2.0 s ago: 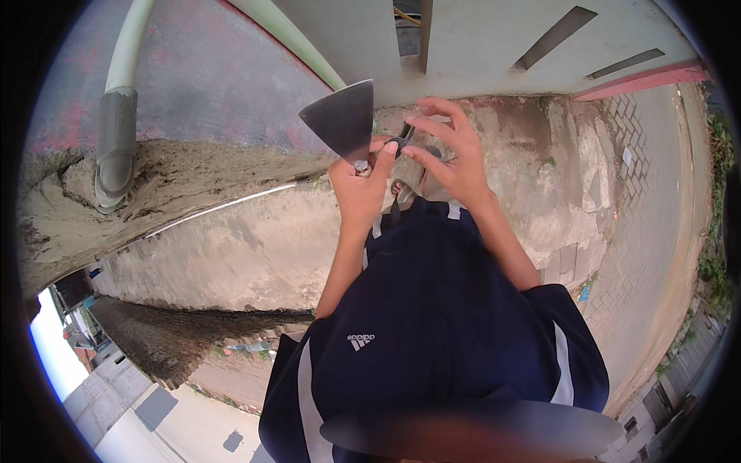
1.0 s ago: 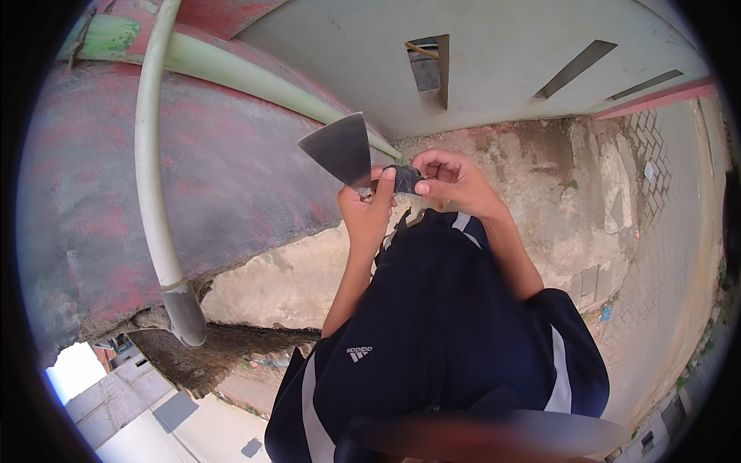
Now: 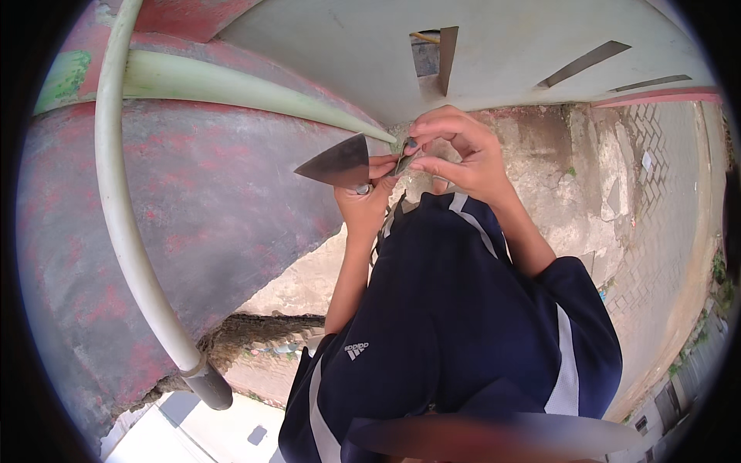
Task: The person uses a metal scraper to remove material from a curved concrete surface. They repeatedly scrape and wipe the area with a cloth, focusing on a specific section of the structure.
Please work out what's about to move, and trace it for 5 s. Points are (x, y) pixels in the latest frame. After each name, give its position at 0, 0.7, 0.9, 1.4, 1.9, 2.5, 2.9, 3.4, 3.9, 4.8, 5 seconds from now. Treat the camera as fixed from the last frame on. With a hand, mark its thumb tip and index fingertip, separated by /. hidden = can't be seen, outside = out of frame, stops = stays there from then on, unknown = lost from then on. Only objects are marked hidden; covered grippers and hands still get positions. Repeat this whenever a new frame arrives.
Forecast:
metal scraper with wooden handle: (347, 171) (363, 248) (379, 256) (408, 274) (403, 267) (394, 248) (389, 197) (332, 225) (289, 376) (279, 305) (279, 309)
small dark piece of sandpaper: (406, 155) (373, 262) (385, 273) (412, 292) (411, 268) (403, 252) (412, 202) (377, 162) outside outside outside
left hand: (395, 168)/(384, 163) (374, 264)/(372, 265) (381, 275)/(379, 276) (410, 292)/(409, 288) (415, 271)/(406, 269) (403, 256)/(397, 258) (402, 212)/(405, 211) (358, 229)/(365, 231) (267, 402)/(274, 373) (245, 323)/(232, 310) (251, 324)/(235, 313)
right hand: (419, 165)/(415, 138) (452, 290)/(458, 292) (477, 315)/(478, 323) (533, 276)/(530, 270) (524, 224)/(532, 231) (506, 224)/(510, 220) (430, 203)/(424, 193) (378, 162)/(370, 150) (200, 4)/(196, 1) (265, 18)/(203, 13) (271, 16)/(208, 5)

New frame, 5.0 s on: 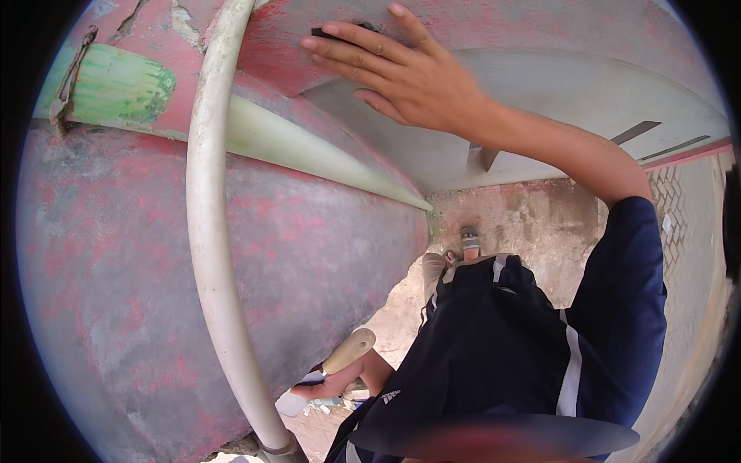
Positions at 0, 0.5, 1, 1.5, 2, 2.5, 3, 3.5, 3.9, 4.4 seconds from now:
small dark piece of sandpaper: (345, 32) (284, 28) (283, 51) (285, 62) (294, 34) (319, 1) (436, 2) (369, 40) (619, 36) (645, 46)
right hand: (359, 86)/(301, 58) (319, 85)/(263, 57) (332, 86)/(273, 75) (322, 95)/(264, 89) (311, 83)/(266, 56) (315, 65)/(284, 24) (381, 53)/outside (352, 89)/(341, 38) (578, 41)/(618, 27) (598, 25)/(638, 22)

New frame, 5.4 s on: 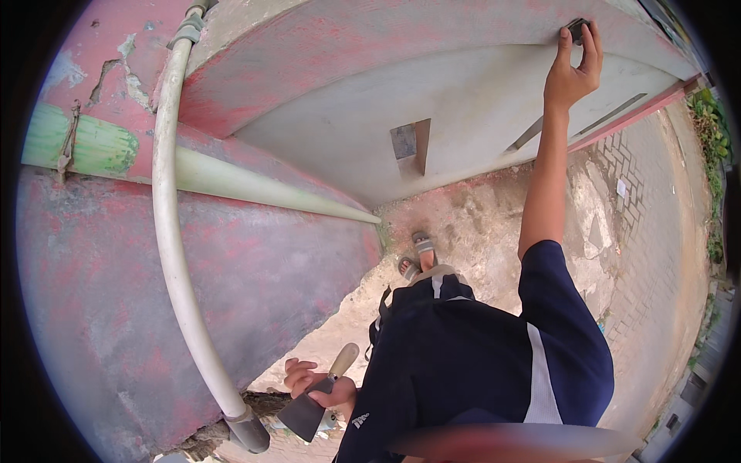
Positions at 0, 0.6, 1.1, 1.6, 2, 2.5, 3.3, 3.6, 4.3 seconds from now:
metal scraper with wooden handle: (315, 399) (390, 302) (428, 197) (472, 91) (466, 76) (466, 83) (454, 72) (458, 76) (438, 81)
small dark piece of sandpaper: (578, 30) (443, 222) (465, 182) (493, 115) hidden hidden hidden hidden hidden
left hand: (312, 391)/(308, 380) (383, 292)/(429, 295) (419, 182)/(439, 179) (456, 76)/(461, 76) (455, 64)/(460, 78) (452, 72)/(461, 88) (438, 61)/(450, 83) (441, 62)/(454, 84) (419, 63)/(436, 85)
right hand: (559, 28)/(582, 21) (446, 207)/(454, 214) (468, 148)/(457, 150) (475, 83)/(469, 94) (473, 70)/(453, 83) (473, 77)/(456, 94) (460, 68)/(447, 89) (460, 66)/(448, 85) (439, 68)/(426, 87)

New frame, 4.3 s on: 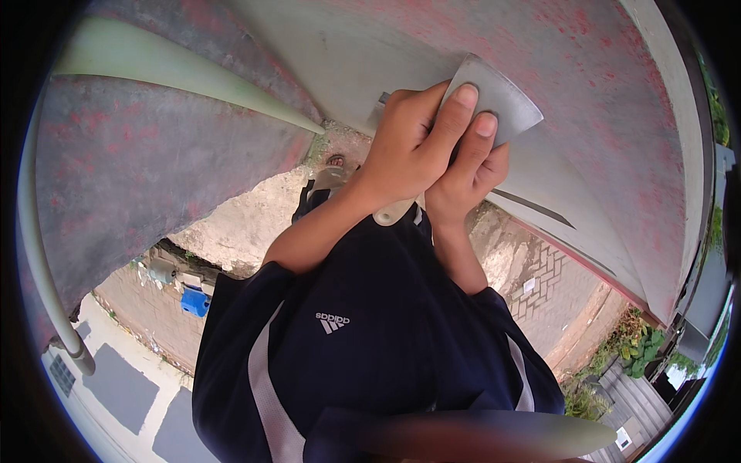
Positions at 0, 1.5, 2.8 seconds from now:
metal scraper with wooden handle: (475, 123) (421, 92) (416, 99)
left hand: (478, 87)/(467, 120) (416, 62)/(409, 96) (409, 70)/(402, 108)
right hand: (491, 114)/(456, 111) (436, 88)/(407, 103) (426, 98)/(400, 99)

